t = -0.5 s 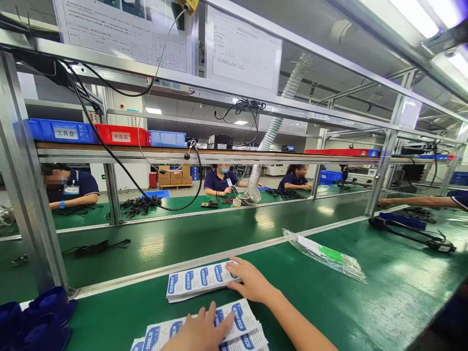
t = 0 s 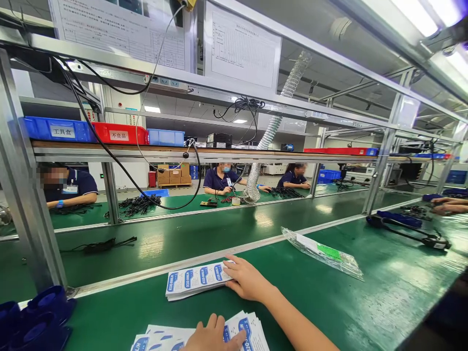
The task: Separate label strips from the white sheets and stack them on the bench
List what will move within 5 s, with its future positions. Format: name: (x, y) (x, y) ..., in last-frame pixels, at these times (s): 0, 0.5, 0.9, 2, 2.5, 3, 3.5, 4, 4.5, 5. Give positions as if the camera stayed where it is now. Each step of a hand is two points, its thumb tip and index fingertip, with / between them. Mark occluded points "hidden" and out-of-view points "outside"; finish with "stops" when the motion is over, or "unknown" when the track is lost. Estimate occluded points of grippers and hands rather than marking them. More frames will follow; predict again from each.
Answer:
right hand: (229, 283)/(225, 279) (231, 278)/(229, 283) (224, 289)/(219, 291) unknown

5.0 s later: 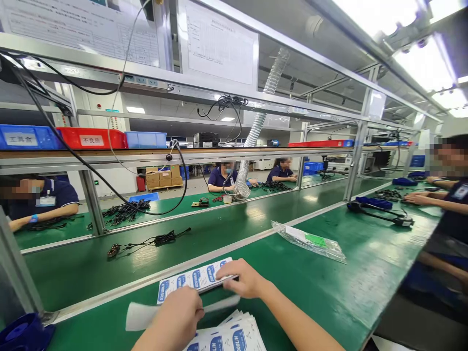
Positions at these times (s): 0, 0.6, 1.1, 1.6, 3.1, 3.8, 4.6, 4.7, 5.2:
left hand: (201, 312)/(198, 328) (191, 317)/(196, 293) (194, 308)/(202, 280) outside/(219, 326) (193, 305)/(202, 270) outside/(219, 322) (187, 311)/(193, 319) outside/(216, 311) outside/(219, 296)
right hand: (221, 281)/(217, 283) (225, 283)/(228, 283) (214, 290)/(218, 289) (225, 285)/(229, 284) (218, 277)/(217, 281) (222, 286)/(222, 284) (222, 278)/(214, 276) (223, 276)/(217, 267) (224, 282)/(228, 284)

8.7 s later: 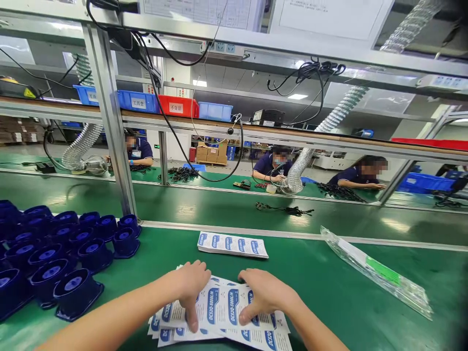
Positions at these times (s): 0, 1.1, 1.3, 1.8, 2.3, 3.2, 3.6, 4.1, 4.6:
bundle of blue and white label strips: (221, 310) (210, 290) (202, 284) (222, 275) (229, 290) (230, 271) (230, 278) (228, 286) (231, 284)
left hand: (191, 330)/(211, 279) (172, 299)/(183, 279) (175, 295)/(178, 273) (194, 268)/(186, 239) (202, 281)/(198, 260) (200, 272)/(186, 236) (200, 281)/(185, 242) (195, 256)/(193, 257) (187, 250)/(188, 264)
right hand: (245, 326)/(239, 283) (252, 303)/(244, 291) (248, 301)/(242, 292) (260, 285)/(252, 268) (264, 296)/(269, 271) (264, 287)/(267, 266) (262, 294)/(273, 262) (262, 300)/(268, 273) (267, 298)/(263, 279)

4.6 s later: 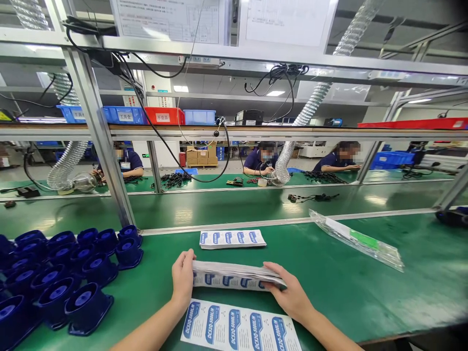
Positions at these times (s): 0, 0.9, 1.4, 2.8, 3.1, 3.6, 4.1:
bundle of blue and white label strips: (235, 276) (230, 270) (231, 271) (228, 274) (226, 274) stops
blue and white label strip: (240, 328) (240, 328) (240, 328) (234, 349) hidden hidden hidden
left hand: (190, 251)/(193, 265) (194, 250)/(195, 254) (192, 251)/(193, 253) (194, 251)/(196, 257) (190, 251)/(194, 259) (199, 256)/(197, 257) (208, 265)/(198, 257)
right hand: (269, 283)/(264, 267) (260, 280)/(257, 256) (250, 284)/(246, 254) outside/(259, 323) (244, 286)/(235, 267) (234, 281)/(228, 255) (250, 286)/(256, 276)

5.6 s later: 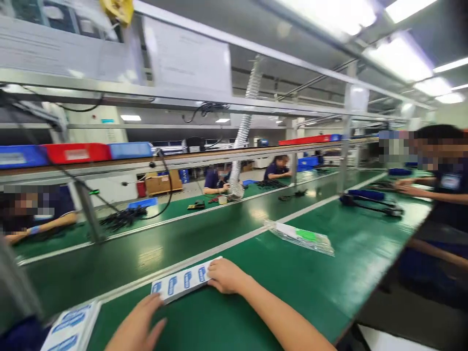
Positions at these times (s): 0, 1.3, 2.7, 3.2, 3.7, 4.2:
blue and white label strip: hidden hidden hidden hidden (182, 281) (181, 297)
right hand: (208, 285)/(212, 282) (209, 278)/(210, 284) (213, 272)/(210, 278) (212, 276)/(207, 269) (211, 273)/(211, 279) (211, 280)/(210, 288)

